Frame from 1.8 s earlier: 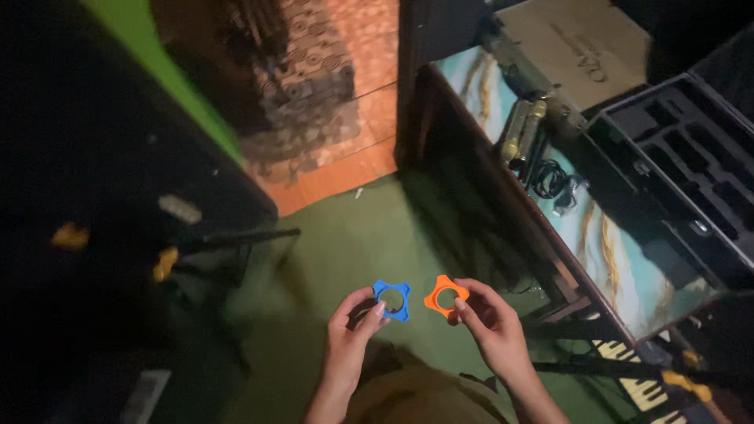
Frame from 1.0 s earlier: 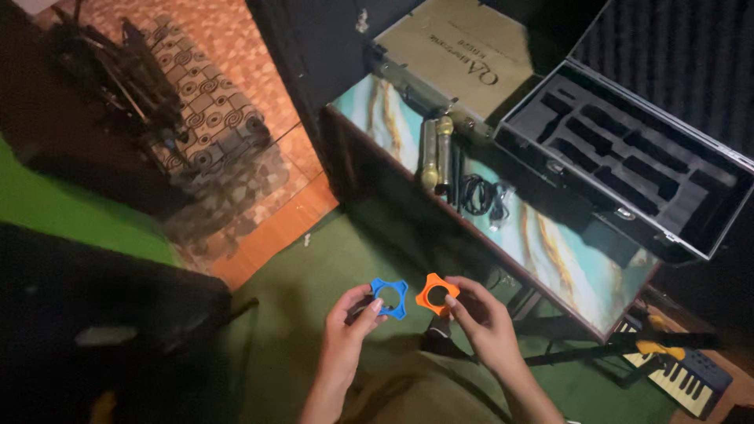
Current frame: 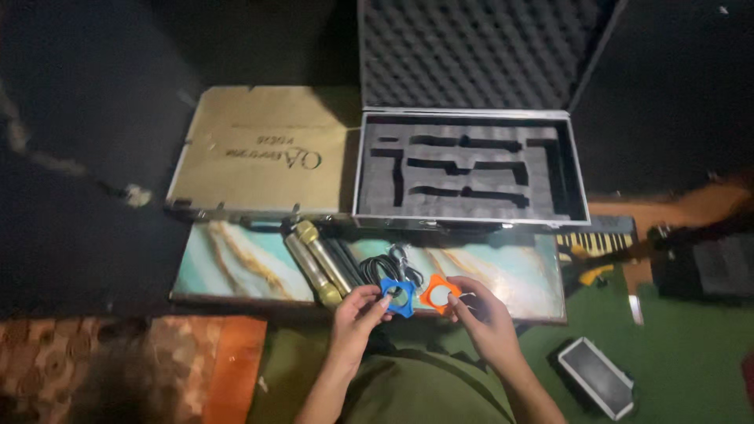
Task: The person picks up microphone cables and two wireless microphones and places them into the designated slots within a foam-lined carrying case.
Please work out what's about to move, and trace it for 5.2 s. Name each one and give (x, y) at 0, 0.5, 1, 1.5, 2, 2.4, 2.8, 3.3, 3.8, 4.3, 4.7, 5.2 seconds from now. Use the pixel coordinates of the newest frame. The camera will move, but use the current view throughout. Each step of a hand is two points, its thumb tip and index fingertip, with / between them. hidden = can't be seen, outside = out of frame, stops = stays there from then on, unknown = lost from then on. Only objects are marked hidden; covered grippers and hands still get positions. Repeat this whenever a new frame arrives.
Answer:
blue microphone anti-roll ring: (397, 297) (424, 277) (439, 286) stops
orange microphone anti-roll ring: (441, 294) (469, 284) stops
left hand: (386, 300)/(384, 293) (421, 272)/(419, 265) (443, 282)/(438, 276) (456, 276)/(451, 261) (465, 278)/(460, 240) (490, 288)/(486, 242) (424, 259)/(409, 212) (384, 299)/(362, 253) (352, 315)/(346, 274) (269, 277)/(275, 269) (285, 267)/(279, 288) (318, 268)/(317, 281)
right hand: (450, 300)/(448, 282) (483, 287)/(486, 271) (478, 289)/(483, 282) (486, 285)/(500, 269) (529, 284)/(538, 249) (518, 264)/(507, 218) (451, 297)/(429, 248) (399, 293)/(375, 250) (352, 243)/(342, 210) (339, 266)/(337, 262) (391, 282)/(390, 316) (399, 298)/(399, 315)

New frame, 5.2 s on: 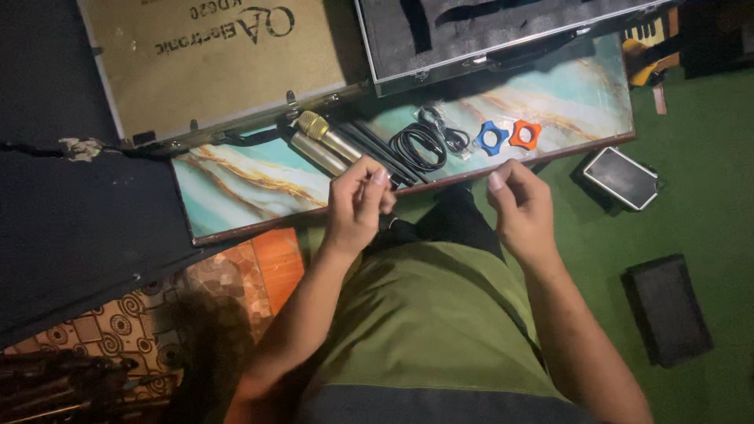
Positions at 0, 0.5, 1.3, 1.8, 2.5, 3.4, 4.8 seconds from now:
coiled thick black cable: (418, 147) (418, 147) (422, 146) (420, 143) (416, 151) (419, 188) (402, 4)
left hand: (382, 171)/(384, 187) (400, 160)/(396, 157) (423, 140)/(405, 143) (424, 139)/(407, 138) (413, 149)/(405, 144) (397, 209)/(397, 187) (394, 3)/outside
right hand: (492, 175)/(494, 194) (458, 165)/(458, 155) (438, 144)/(440, 138) (441, 148)/(442, 132) (435, 155)/(439, 132) (438, 211)/(447, 182) (431, 13)/outside

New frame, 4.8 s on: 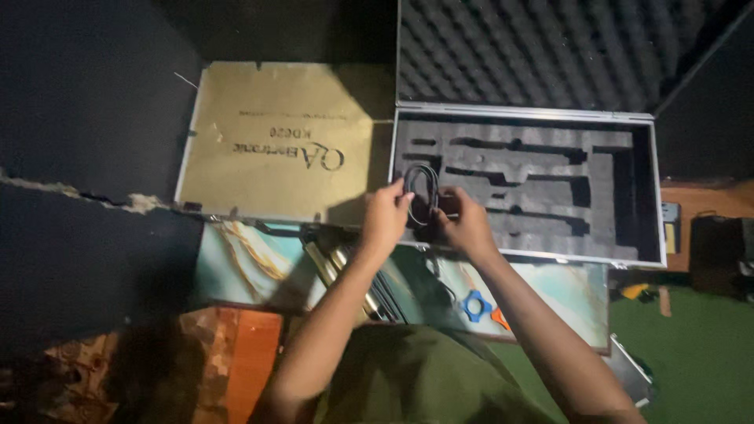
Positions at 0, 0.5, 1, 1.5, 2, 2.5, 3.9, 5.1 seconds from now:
left hand: (412, 197)/(402, 183) (409, 187)/(405, 191) (406, 196)/(407, 202) (410, 198)/(410, 197) (427, 277)/(417, 232) (405, 333)/(393, 283) outside/(330, 415) outside
right hand: (438, 214)/(441, 195) (428, 203)/(432, 195) (425, 210)/(433, 186) (433, 209)/(437, 184) (486, 267)/(494, 232) (492, 307)/(494, 274) outside/(455, 411) outside

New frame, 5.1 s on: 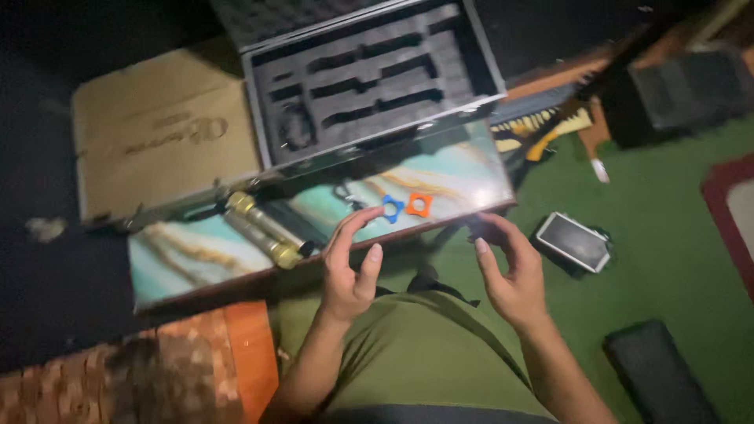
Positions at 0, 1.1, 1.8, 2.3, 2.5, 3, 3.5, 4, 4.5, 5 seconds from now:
left hand: (378, 248)/(373, 214) (628, 394)/(678, 388) (572, 331)/(615, 311) (529, 315)/(565, 294) (527, 319)/(564, 298) (576, 392)/(618, 380) outside outside outside outside
right hand: (478, 246)/(484, 218) outside outside outside outside outside outside outside outside outside

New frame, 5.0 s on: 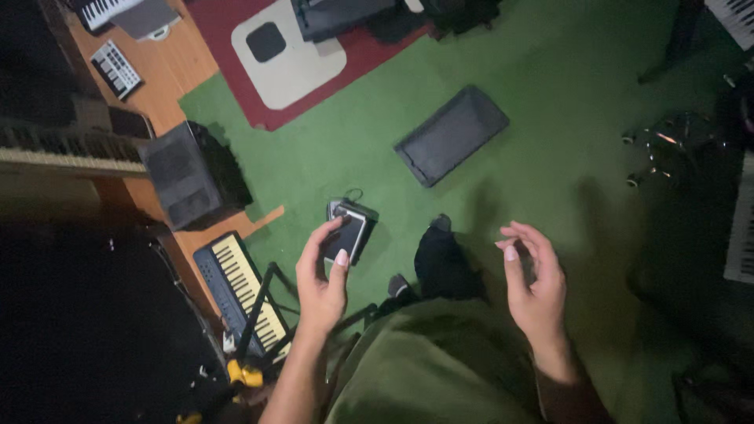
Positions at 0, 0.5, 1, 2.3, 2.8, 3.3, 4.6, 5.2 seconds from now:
gray rectangular foam tray: (451, 135) (451, 135) (451, 135) (451, 135) (451, 135) (452, 142) (502, 183) (500, 193)
left hand: (345, 254)/(339, 223) (395, 112)/(390, 84) outside (457, 71)/(459, 71) (436, 110)/(434, 110) (440, 116)/(436, 116) (468, 164)/(469, 154) (469, 172)/(470, 162)
right hand: (508, 249)/(515, 224) (556, 105)/(561, 84) (623, 40)/(637, 19) (492, 124)/(498, 126) (461, 156)/(468, 157) (466, 146)/(471, 148) (512, 183)/(518, 190) (510, 193)/(516, 201)

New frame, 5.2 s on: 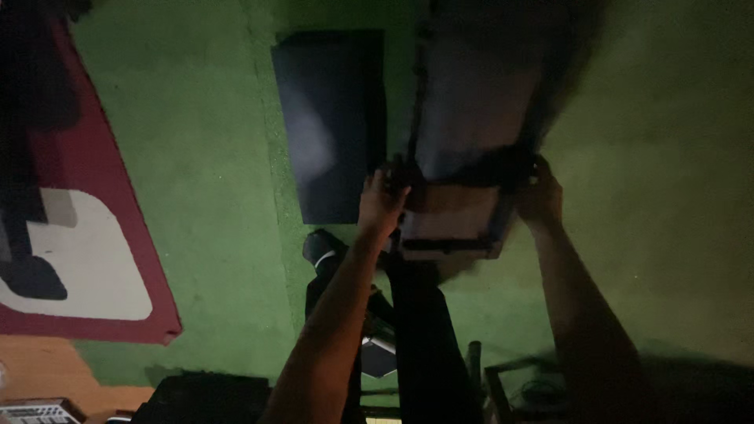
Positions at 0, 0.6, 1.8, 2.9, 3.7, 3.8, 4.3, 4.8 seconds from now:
gray rectangular foam tray: (477, 124) (433, 116) (431, 132) (431, 132) (431, 132) (431, 132) hidden hidden
left hand: (408, 188)/(389, 165) (389, 184)/(367, 161) unknown
right hand: (514, 165)/(534, 151) (485, 162)/(509, 137) unknown

